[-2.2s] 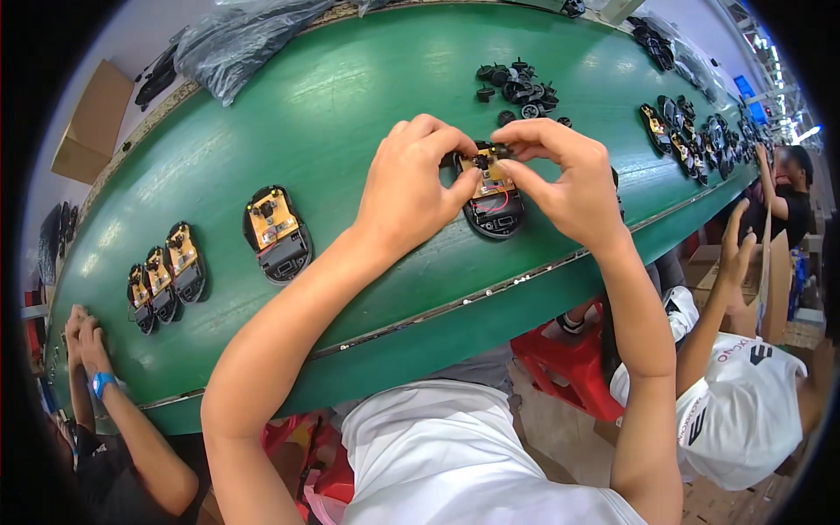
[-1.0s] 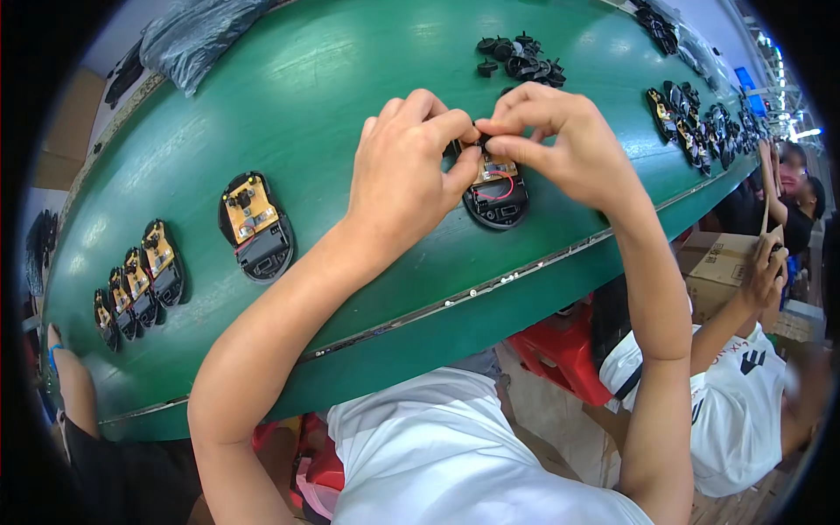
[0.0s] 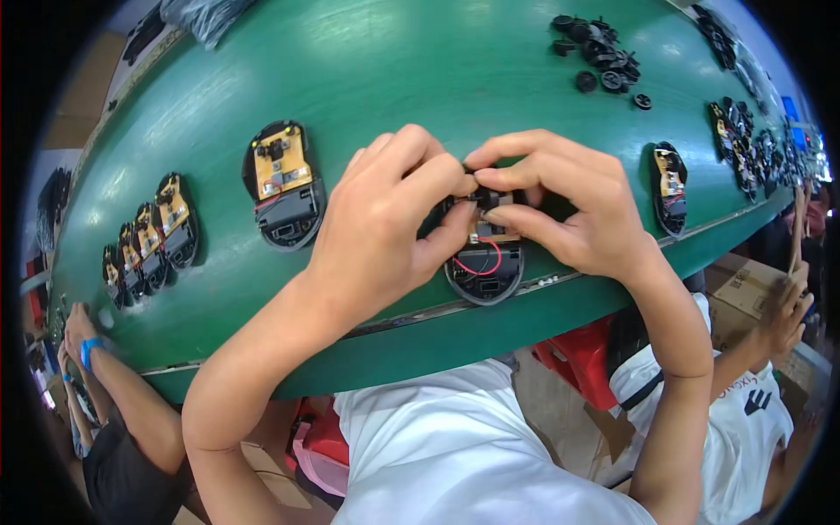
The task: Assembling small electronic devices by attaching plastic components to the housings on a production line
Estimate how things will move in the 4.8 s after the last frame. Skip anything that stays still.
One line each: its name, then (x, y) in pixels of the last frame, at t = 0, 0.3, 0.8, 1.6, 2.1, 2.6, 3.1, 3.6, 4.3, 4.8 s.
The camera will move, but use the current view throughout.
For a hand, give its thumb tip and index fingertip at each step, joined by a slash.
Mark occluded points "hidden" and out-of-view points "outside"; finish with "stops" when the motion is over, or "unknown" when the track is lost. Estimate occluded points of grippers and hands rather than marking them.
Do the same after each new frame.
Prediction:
black mouse base with circuit board: (483, 244) (475, 235) (477, 243) (500, 221) stops
left hand: (453, 202)/(450, 184) (454, 206)/(455, 189) (455, 205)/(454, 190) (316, 217)/(317, 151) (382, 176)/(371, 130) (435, 151)/(409, 119) (419, 138)/(402, 117) (424, 149)/(412, 120) (410, 170)/(415, 146) (387, 186)/(398, 165)
right hand: (496, 209)/(502, 181) (500, 207)/(499, 177) (498, 204)/(487, 168) (563, 60)/(630, 21) (511, 9)/outside (417, 45)/(392, 25) (419, 46)/(393, 27) (429, 43)/(404, 23) (433, 50)/(412, 28) (472, 81)/(438, 36)

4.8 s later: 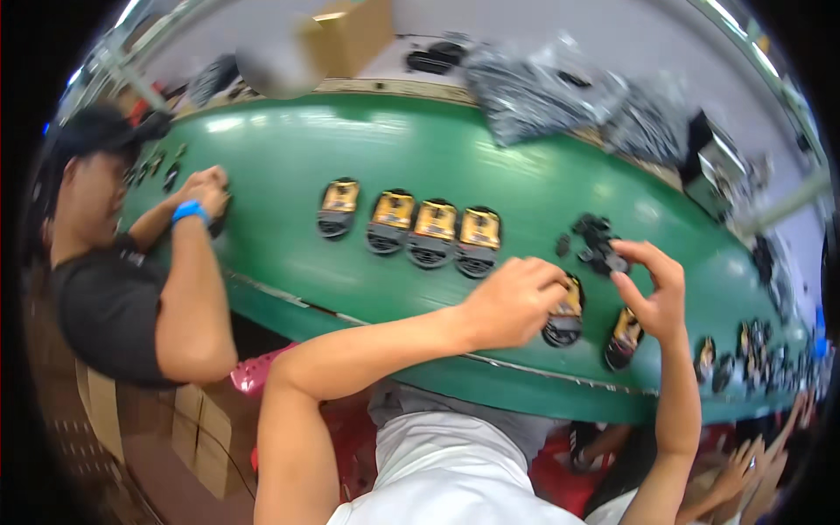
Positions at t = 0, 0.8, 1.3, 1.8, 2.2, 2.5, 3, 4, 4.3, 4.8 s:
black scroll wheel: (617, 262) (571, 294) (557, 300) (557, 300) (554, 298) (561, 296) (567, 300) (583, 304) (584, 304) (577, 296)
left hand: (542, 308)/(557, 300) (553, 300)/(559, 281) (548, 299)/(550, 281) (549, 299)/(547, 287) (547, 296)/(546, 284) (552, 296)/(550, 287) (556, 298)/(553, 289) (567, 302)/(561, 293) (568, 303)/(565, 291) (568, 302)/(568, 288)
right hand: (617, 277)/(616, 248) (581, 302)/(588, 278) (566, 301)/(570, 281) (571, 302)/(575, 292) (570, 299)/(571, 290) (568, 300)/(570, 287) (575, 304)/(573, 285) (583, 303)/(582, 291) (577, 298)/(579, 288) (587, 297)/(580, 282)

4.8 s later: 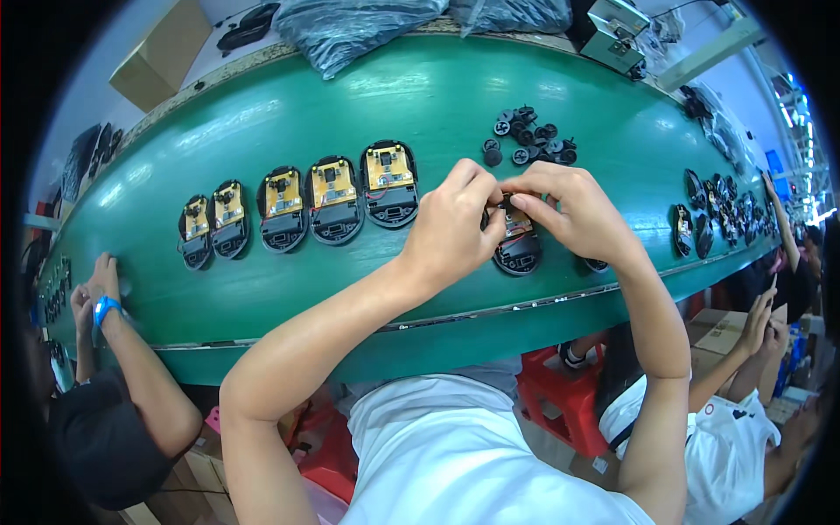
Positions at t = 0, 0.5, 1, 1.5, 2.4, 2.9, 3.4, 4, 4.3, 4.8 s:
black scroll wheel: hidden (528, 158) (454, 145) (405, 172) (416, 182) (424, 185) (425, 186) (426, 177) (426, 177) (442, 161)
left hand: (498, 215)/(493, 199) (393, 164)/(391, 140) (405, 191)/(410, 167) (403, 184)/(400, 167) (408, 187)/(405, 181) (423, 188)/(414, 182) (421, 186)/(423, 178) (425, 178)/(424, 173) (425, 174)/(423, 169) (424, 156)/(422, 153)
right hand: (517, 202)/(504, 188) (524, 169)/(522, 148) (465, 160)/(458, 136) (414, 182)/(418, 166) (421, 191)/(422, 183) (436, 185)/(433, 179) (438, 189)/(437, 186) (426, 172)/(428, 152) (432, 176)/(436, 168) (448, 177)/(449, 164)

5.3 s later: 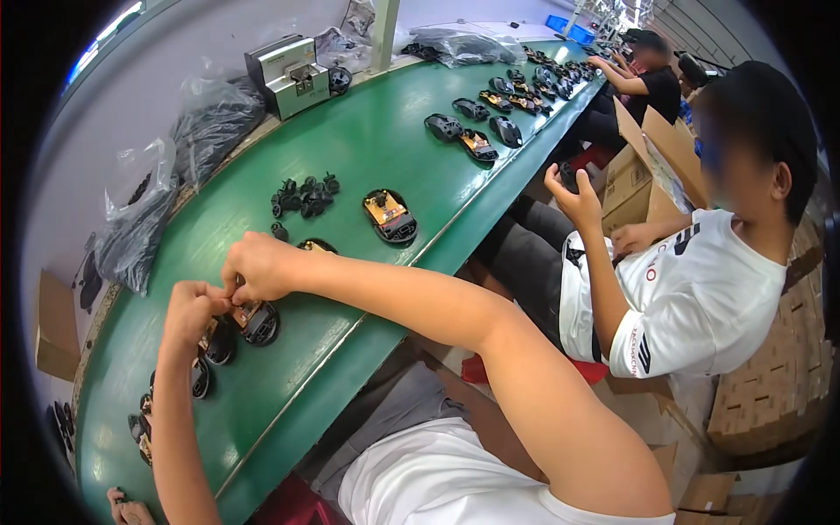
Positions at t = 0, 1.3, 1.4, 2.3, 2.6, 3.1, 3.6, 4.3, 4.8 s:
black scroll wheel: (232, 301) (235, 298) (234, 293) (242, 289) (244, 287) (244, 285) (248, 276) (254, 262) (255, 258)
left hand: (222, 304)/(224, 303) (230, 308)/(224, 309) (231, 307)/(224, 308) (238, 305)/(231, 302) (240, 300)/(231, 300) (236, 294)/(229, 295) (228, 295)/(227, 279) (255, 276)/(250, 268) (256, 274)/(250, 266)
right hand: (239, 301)/(232, 293) (243, 299)/(239, 301) (241, 299)/(236, 299) (249, 288)/(248, 282) (249, 288)/(246, 281) (250, 291)/(245, 281) (237, 296)/(243, 281) (268, 262)/(268, 249) (268, 264)/(266, 253)

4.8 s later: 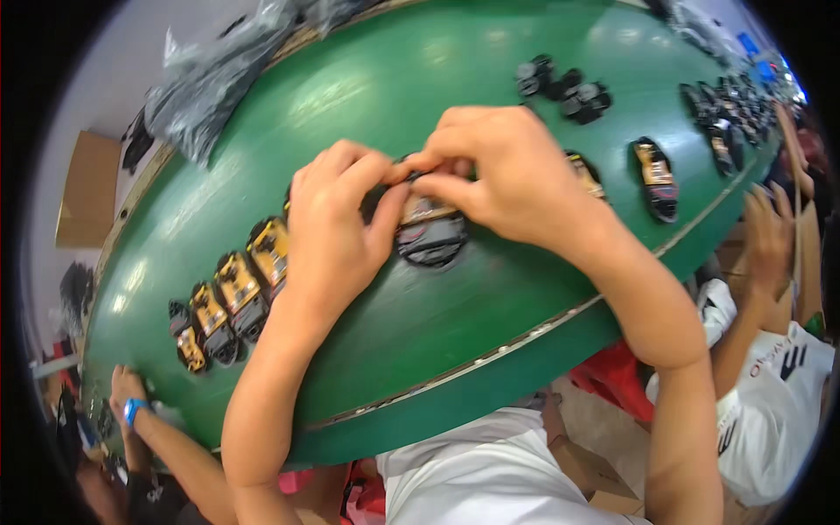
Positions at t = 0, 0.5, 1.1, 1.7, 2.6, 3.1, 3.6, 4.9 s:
black mouse base with circuit board: (294, 210) (294, 210) (353, 210) (377, 175) stops
bunch of black scroll wheels: (564, 88) (564, 88) (523, 100) (569, 77) (264, 136) (305, 140) stops
black scroll wheel: (413, 177) (452, 182) stops
left hand: (395, 190)/(389, 173) (359, 181)/(359, 148) (343, 222)/(351, 195) (287, 204)/(285, 181) (255, 195)/(221, 159) (291, 190)/(255, 124) (384, 173)/(389, 100) (392, 227)/(403, 181)
right hand: (427, 186)/(427, 166) (514, 119)/(552, 49) (510, 153)/(491, 98) (546, 73)/(558, 67) (272, 149)/(276, 134) (593, 72)/(592, 43) (639, 84)/(660, 64) (562, 105)/(559, 85)

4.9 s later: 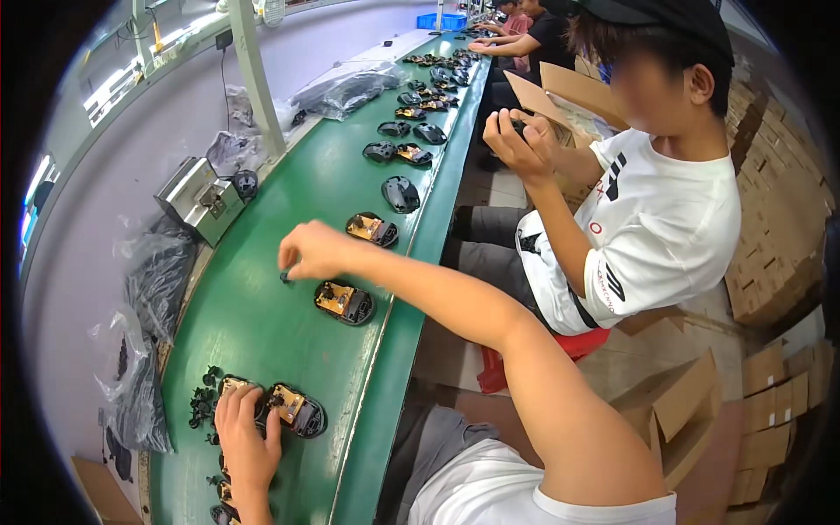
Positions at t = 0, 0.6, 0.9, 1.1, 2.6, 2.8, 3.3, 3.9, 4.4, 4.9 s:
black scroll wheel: (285, 276) (242, 389) (270, 366) (271, 379) (238, 356) (238, 354) (243, 352) (241, 345) (245, 343) (248, 334)
left hand: (272, 418)/(256, 393) (284, 425)/(269, 402) (290, 402)/(273, 386) (290, 400)/(275, 389) (243, 363)/(236, 361) (246, 366)/(237, 363) (245, 359)/(237, 359) (246, 354)/(238, 353) (247, 352)/(240, 351) (231, 341)/(225, 328)
right hand: (293, 278)/(285, 268) (248, 396)/(244, 379) (278, 369)/(266, 352) (286, 375)/(271, 361) (245, 351)/(236, 341) (249, 351)/(237, 344) (230, 338)/(230, 326) (247, 346)/(237, 335) (248, 338)/(237, 331) (261, 269)/(251, 255)

